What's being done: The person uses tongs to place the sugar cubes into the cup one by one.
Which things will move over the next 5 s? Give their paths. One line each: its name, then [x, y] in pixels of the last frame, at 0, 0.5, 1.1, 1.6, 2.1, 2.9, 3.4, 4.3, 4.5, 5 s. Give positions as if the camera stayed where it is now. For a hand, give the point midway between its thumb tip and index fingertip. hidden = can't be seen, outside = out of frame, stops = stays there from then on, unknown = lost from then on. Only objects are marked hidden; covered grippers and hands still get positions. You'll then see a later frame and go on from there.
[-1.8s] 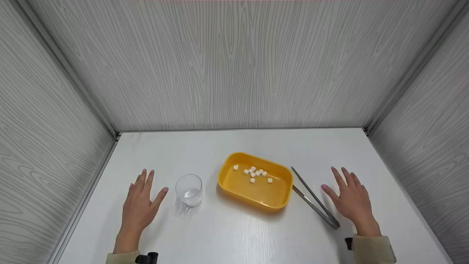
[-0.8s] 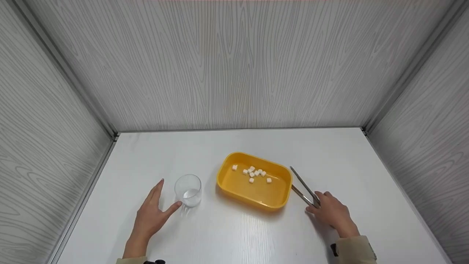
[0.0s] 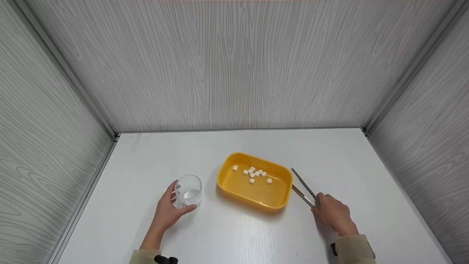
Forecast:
metal tongs: [308, 192] [312, 190] [314, 185] [313, 178] [304, 176] [285, 184] [275, 186] stops
right hand: [312, 204] [319, 202] [322, 197] [319, 192] [311, 188] [297, 194] [286, 195] stops

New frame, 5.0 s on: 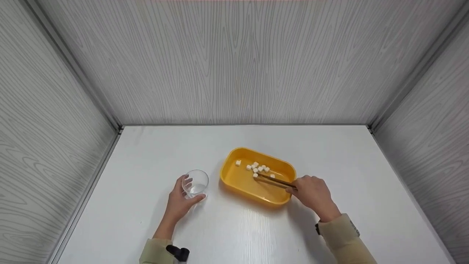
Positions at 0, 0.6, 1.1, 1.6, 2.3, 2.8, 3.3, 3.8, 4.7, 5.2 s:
metal tongs: [276, 181] [276, 181] [275, 180] [263, 175] [235, 179] [229, 181] [241, 177] [260, 173] [289, 180] [292, 182]
white sugar cube: [255, 175] [255, 175] [253, 172] [239, 166] [210, 172] [205, 179] [199, 187] stops
right hand: [288, 189] [288, 188] [287, 188] [278, 185] [253, 188] [246, 189] [257, 187] [274, 184] [301, 190] [305, 190]

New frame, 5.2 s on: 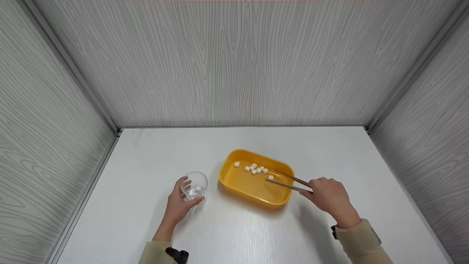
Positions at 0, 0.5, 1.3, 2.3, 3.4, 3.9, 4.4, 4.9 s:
metal tongs: [290, 183] [289, 182] [287, 182] [286, 182] [276, 178] [254, 179] [234, 180] [224, 186]
white sugar cube: [270, 177] [270, 177] [270, 177] [268, 178] [253, 168] [230, 171] [208, 172] [199, 179]
right hand: [304, 191] [301, 188] [299, 187] [300, 189] [292, 189] [271, 189] [251, 188] [241, 191]

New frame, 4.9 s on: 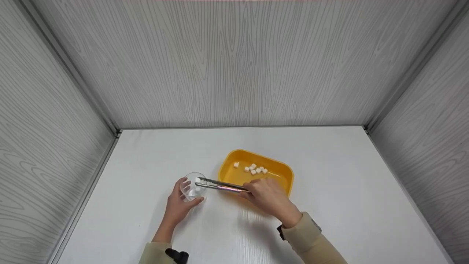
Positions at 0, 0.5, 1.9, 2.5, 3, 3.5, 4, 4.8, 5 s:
metal tongs: [224, 186] [224, 186] [260, 179] [271, 181] stops
right hand: [241, 191] [239, 192] [274, 191] [282, 190] [283, 189] [282, 187] stops

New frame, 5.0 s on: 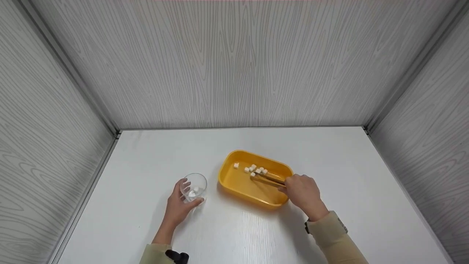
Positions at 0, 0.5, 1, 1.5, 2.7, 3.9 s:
metal tongs: [271, 180] [271, 181] [271, 180] [269, 180] [255, 177] [227, 181]
white sugar cube: [253, 175] [252, 175] [251, 174] [249, 174] [232, 169] hidden
right hand: [281, 187] [281, 187] [281, 187] [281, 189] [268, 185] [244, 190]

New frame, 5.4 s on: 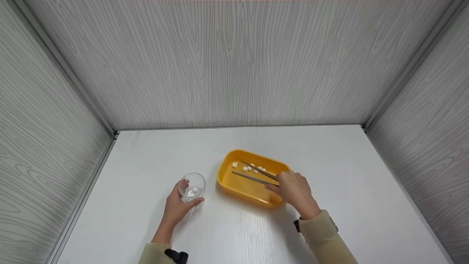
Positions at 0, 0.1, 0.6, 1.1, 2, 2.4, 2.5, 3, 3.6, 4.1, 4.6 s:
metal tongs: [258, 175] [258, 175] [256, 174] [254, 174] [250, 170] [250, 170] [250, 170] [252, 171] [254, 172] [256, 175] [249, 177]
white sugar cube: [234, 164] [234, 164] [234, 164] [234, 164] [235, 165] [234, 165] [234, 165] [234, 165] [235, 164] [235, 166] [225, 168]

